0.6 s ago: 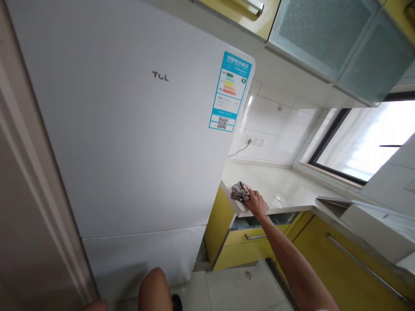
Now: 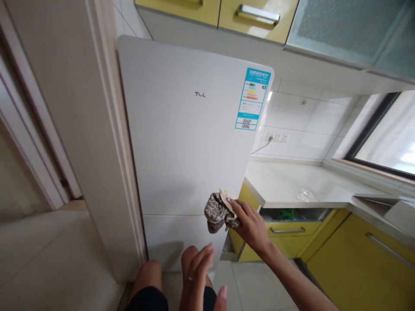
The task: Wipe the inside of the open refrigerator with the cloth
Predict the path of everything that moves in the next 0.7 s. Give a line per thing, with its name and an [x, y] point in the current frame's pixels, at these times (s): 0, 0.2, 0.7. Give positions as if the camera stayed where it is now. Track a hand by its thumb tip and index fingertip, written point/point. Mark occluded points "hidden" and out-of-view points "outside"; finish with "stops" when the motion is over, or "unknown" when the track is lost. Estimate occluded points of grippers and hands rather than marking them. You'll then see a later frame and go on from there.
beige and brown patterned cloth: [220, 212] [197, 216] [156, 233]
right hand: [234, 217]/[229, 203] [213, 223]/[208, 208] [162, 262]/[147, 242]

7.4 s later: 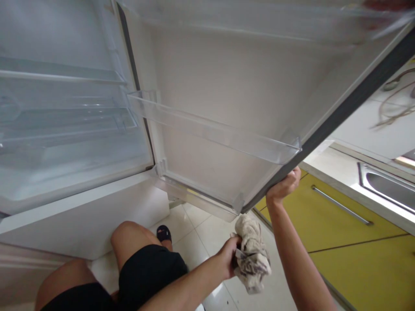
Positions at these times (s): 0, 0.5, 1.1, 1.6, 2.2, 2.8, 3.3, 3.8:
beige and brown patterned cloth: hidden [250, 234] [192, 224] [149, 192] [172, 175] [207, 198] [226, 203] [186, 169]

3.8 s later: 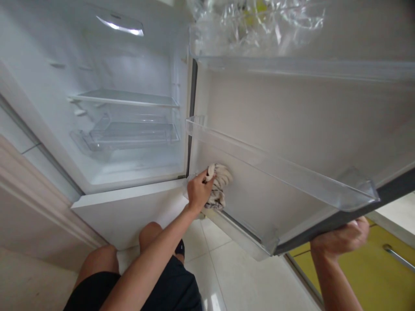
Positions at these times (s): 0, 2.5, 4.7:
beige and brown patterned cloth: [218, 186] [262, 226] [148, 202]
left hand: [212, 174]/[212, 172] [262, 228]/[272, 226] [128, 193]/[127, 190]
right hand: [349, 220]/[343, 219] [349, 221]/[341, 214] [254, 247]/[254, 239]

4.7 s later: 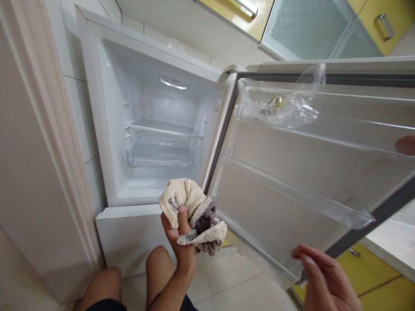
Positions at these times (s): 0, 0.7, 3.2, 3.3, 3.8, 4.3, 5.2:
beige and brown patterned cloth: [193, 216] [205, 202] [293, 247] [311, 263] [395, 269] outside [257, 163]
white upper refrigerator door: [302, 168] [302, 168] [295, 166] [292, 165] [286, 173] [289, 172] [302, 186]
left hand: [181, 206]/[174, 204] [197, 209]/[192, 199] [221, 240]/[237, 221] [222, 239]/[236, 221] [224, 240]/[237, 224] [225, 242]/[236, 225] [223, 248]/[233, 227]
right hand: [288, 261]/[286, 256] [194, 226]/[215, 195] [300, 223]/[296, 218] [317, 238]/[310, 230] [395, 268]/outside outside [245, 151]/[243, 154]

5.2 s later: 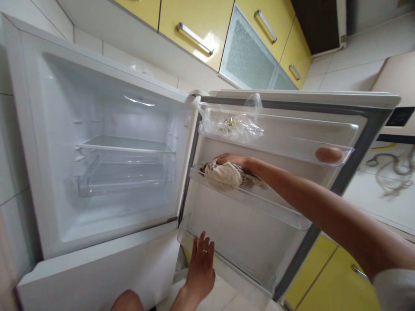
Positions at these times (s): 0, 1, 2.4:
beige and brown patterned cloth: [227, 175] [264, 189] [226, 162]
white upper refrigerator door: [266, 190] [258, 191] [258, 193]
right hand: [215, 165]/[214, 169] [263, 179]/[250, 177] [215, 163]/[211, 162]

